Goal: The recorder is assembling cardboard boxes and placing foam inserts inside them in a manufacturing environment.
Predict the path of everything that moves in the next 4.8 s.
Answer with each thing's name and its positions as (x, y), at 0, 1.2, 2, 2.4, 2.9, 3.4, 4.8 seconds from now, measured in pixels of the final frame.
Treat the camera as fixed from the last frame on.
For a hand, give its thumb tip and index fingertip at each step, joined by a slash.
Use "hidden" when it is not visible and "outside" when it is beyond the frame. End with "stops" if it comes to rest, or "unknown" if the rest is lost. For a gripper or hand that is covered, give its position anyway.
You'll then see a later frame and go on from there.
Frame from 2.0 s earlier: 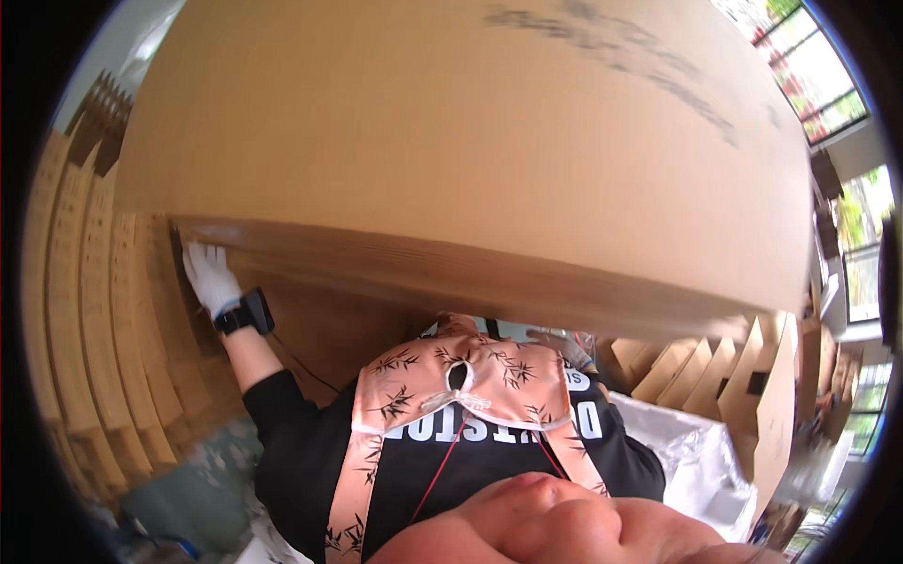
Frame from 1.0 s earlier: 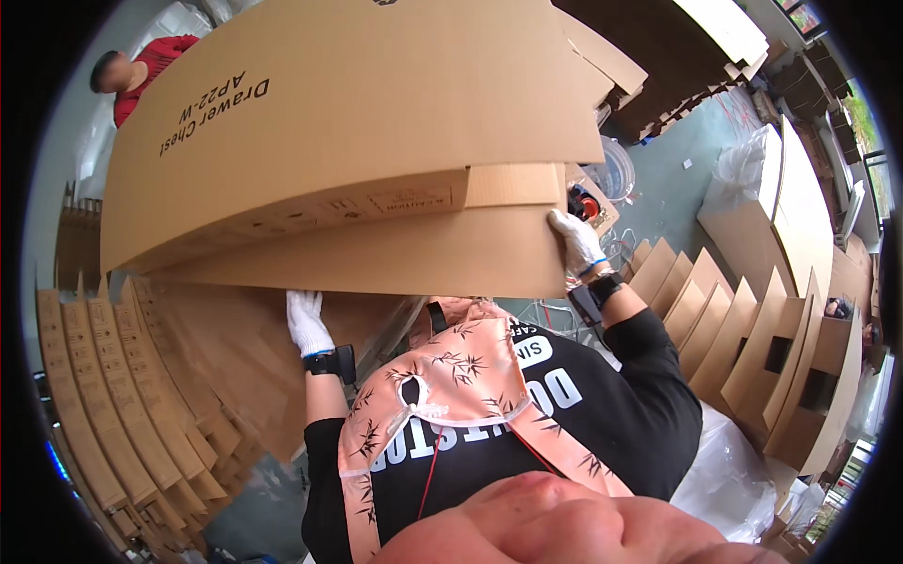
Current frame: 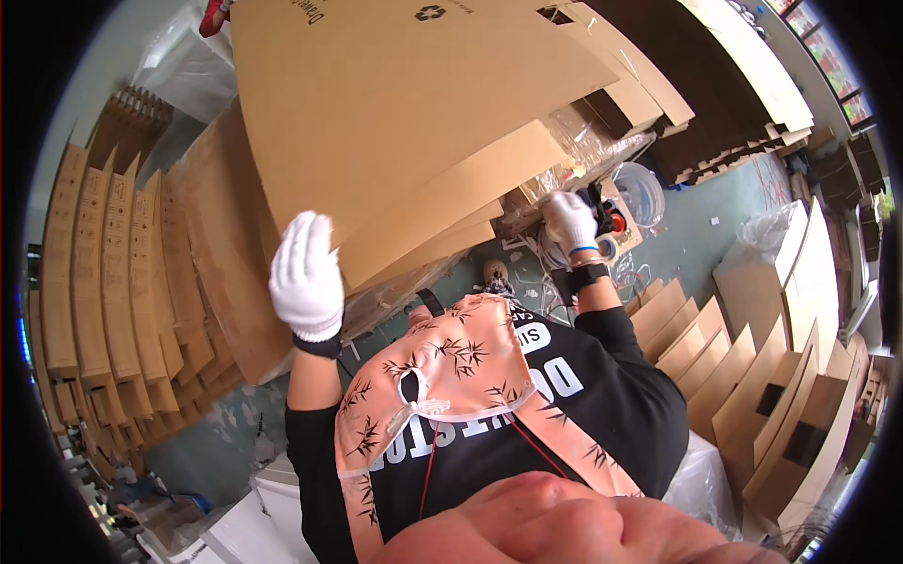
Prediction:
large printed cardboard box: (402, 127) (271, 149) (266, 150) (297, 145) (290, 146) stops
left hand: (323, 250)/(316, 219) (297, 300)/(315, 306) (142, 360)/(154, 356) (248, 337)/(265, 318) (302, 293)/(311, 289) (299, 292)/(307, 289) (274, 275)/(286, 271)
right hand: (553, 196)/(547, 199) (459, 128)/(464, 113) (436, 156)/(441, 136) (509, 91)/(511, 84) (531, 71)/(538, 71) (560, 70)/(568, 52) (556, 72)/(556, 54)

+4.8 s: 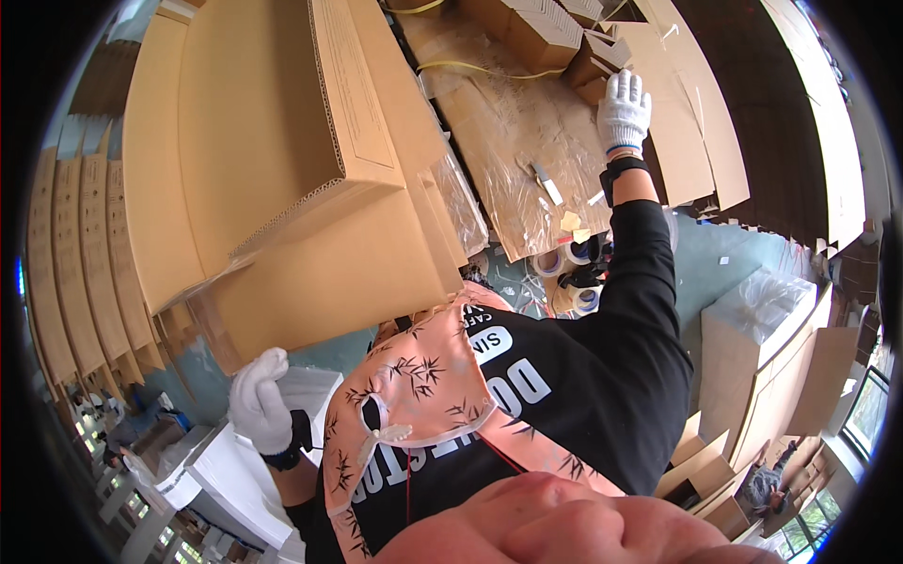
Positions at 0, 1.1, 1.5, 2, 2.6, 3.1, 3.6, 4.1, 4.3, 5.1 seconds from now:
large printed cardboard box: (261, 162) (261, 162) (261, 162) (261, 162) (297, 171) (259, 171) (299, 152) (294, 171) (264, 184) (247, 165)
cardboard corner protector: (593, 90) (631, 87) (617, 98) (621, 97) (159, 128) (161, 310) stops
cardboard corner protector: (595, 86) (634, 84) (621, 94) (625, 90) (123, 163) (177, 287) (295, 194) (281, 253) stops
flat cardboard sheet: (670, 120) (670, 120) (670, 120) (670, 120) (670, 120) (670, 120) (670, 120) (670, 120) (673, 125) (718, 20)
left hand: (247, 377)/(257, 351) (593, 117)/(610, 89) (590, 108)/(599, 69) (349, 238)/(355, 210) (160, 296)/(177, 280) (159, 288)/(162, 270) (172, 275)/(181, 261) (148, 314)/(154, 299) (145, 331)/(150, 315) (150, 343)/(155, 328)
right hand: (606, 97)/(615, 76) (611, 125)/(615, 99) (622, 121)/(624, 117) (626, 108)/(636, 102) outside/(214, 14) (160, 276)/(189, 248) (381, 108)/(386, 100) (656, 133)/(688, 125) (664, 180)/(698, 190) (760, 127)/(763, 107)

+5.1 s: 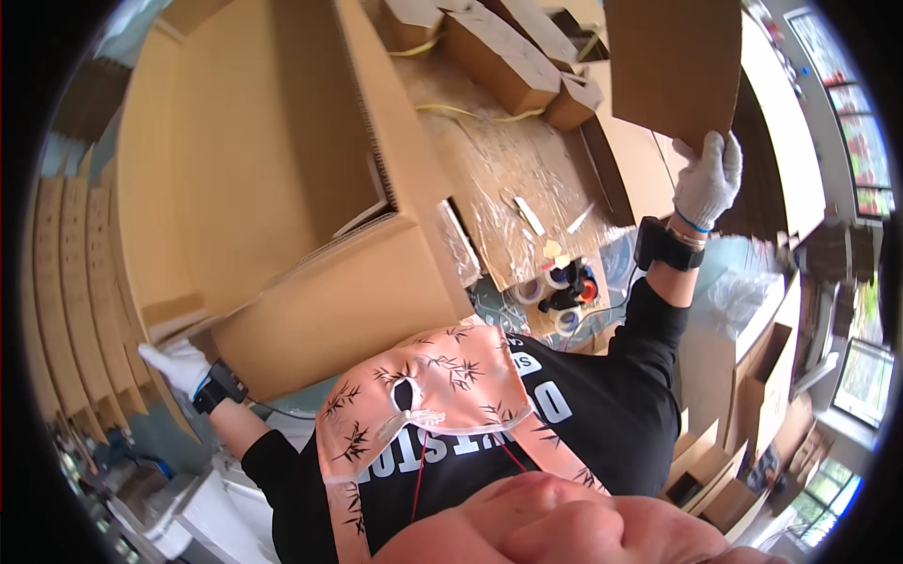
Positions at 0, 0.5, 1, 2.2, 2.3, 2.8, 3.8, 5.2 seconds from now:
large printed cardboard box: (268, 176) (296, 198) stops
flat cardboard sheet: (674, 63) (270, 161) (264, 194) (289, 259) (296, 251) (294, 251) hidden hidden
white foam corner piece: hidden hidden hidden hidden hidden hidden (466, 525) (346, 508)
white foam corner piece: hidden hidden hidden hidden hidden hidden (464, 520) (338, 502)
left hand: (148, 349)/(154, 336) (227, 306)/(204, 278) (222, 295)/(210, 290) (232, 295)/(219, 288) (236, 294)/(222, 286) (235, 297)/(217, 285) (475, 531)/(478, 543) (373, 517)/(366, 509)
right hand: (706, 137)/(708, 123) (470, 78)/(436, 53) (516, 78)/(484, 55) (438, 193)/(414, 140) (454, 192)/(427, 143) (481, 161)/(464, 145) (345, 380)/(324, 382) (352, 475)/(324, 485)

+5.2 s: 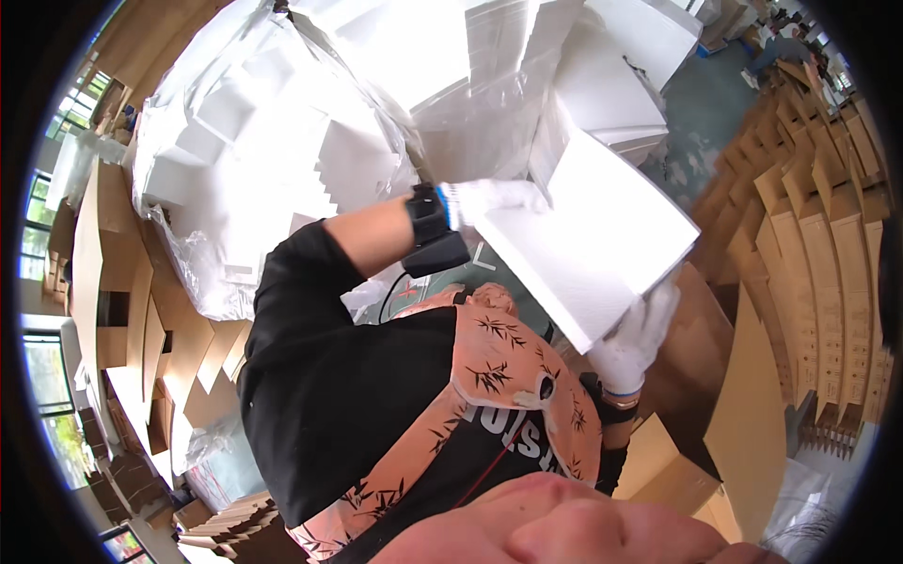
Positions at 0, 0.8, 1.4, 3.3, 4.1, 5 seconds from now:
white foam corner piece: (586, 233) (604, 352) outside (646, 487) (694, 473) (694, 473)
white foam corner piece: (600, 247) (627, 329) outside outside (590, 548) outside
long white foam strip: hidden (398, 26) (597, 33) (718, 493) stops
long white foam strip: hidden (402, 34) (611, 54) outside stops
left hand: (538, 215)/(547, 219) (342, 34)/(360, 17) (497, 29)/(509, 31) (696, 437)/(721, 449) (628, 421)/(653, 445) (537, 424)/(556, 430)
right hand: (590, 314)/(628, 295) (585, 370)/(641, 366) outside outside (567, 557)/(581, 559) (312, 524)/(298, 529)

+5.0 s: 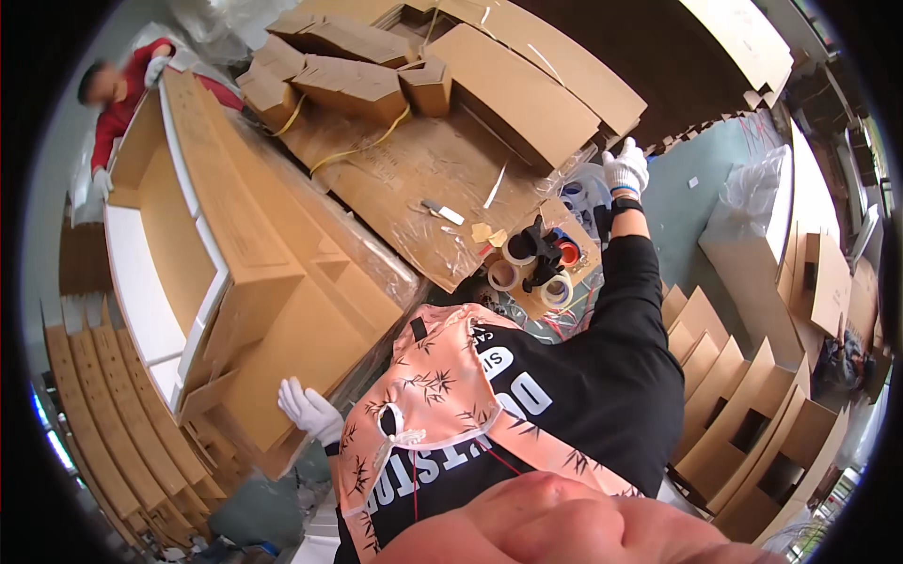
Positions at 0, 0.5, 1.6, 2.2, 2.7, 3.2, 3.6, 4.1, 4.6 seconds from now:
long creased cardboard insert: (557, 56) (527, 51) (185, 297) (181, 305) (240, 307) (217, 298) stops
left hand: (307, 391)/(292, 380) (296, 397)/(279, 389) (140, 494)/(132, 466) (139, 461)/(129, 452) (171, 425)/(188, 419) (261, 538)/(256, 537) (399, 535)/(418, 543) (403, 546)/(414, 556) outside
right hand: (603, 152)/(626, 140) (612, 129)/(614, 127) (186, 104)/(183, 101) (178, 257)/(147, 214) (213, 346)/(195, 329) (248, 352)/(215, 340) (258, 311)/(218, 277) (244, 237)/(224, 179) (170, 316)/(155, 248)

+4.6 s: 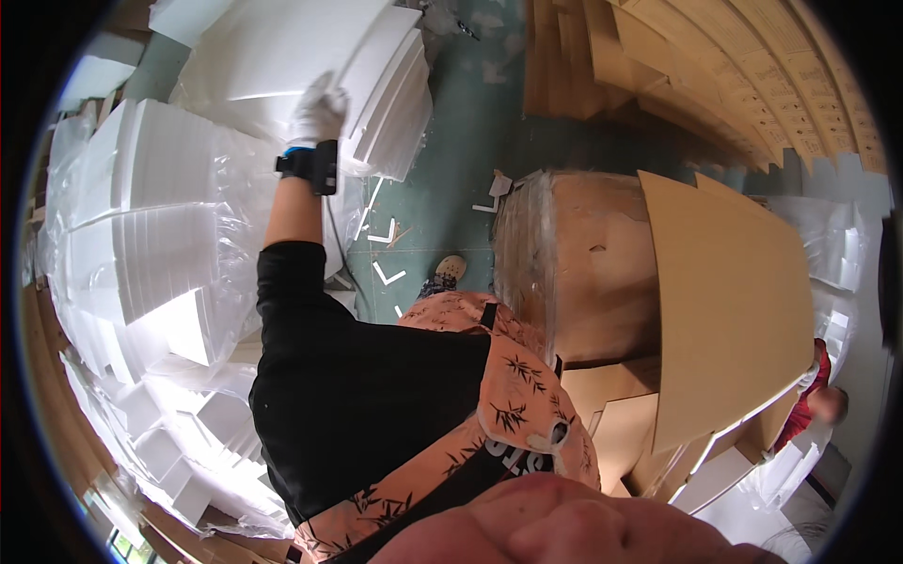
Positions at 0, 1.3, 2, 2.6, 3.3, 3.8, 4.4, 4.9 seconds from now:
large white foam sheet: (282, 56) (739, 466) (734, 434) (730, 449) hidden hidden hidden hidden
left hand: (336, 85)/(330, 80) (643, 426)/(655, 411) (556, 371)/(559, 358) (561, 385)/(555, 380) (558, 364)/(558, 350) (566, 370)/(570, 355) (574, 374)/(582, 359) (579, 381)/(591, 368)
right hand: (678, 512)/(684, 519) (689, 493)/(705, 483) (662, 437)/(674, 411) (684, 406)/(693, 388) (579, 503)/(579, 508) (587, 508)/(591, 514) (585, 510)/(592, 516) (584, 514)/(582, 515)

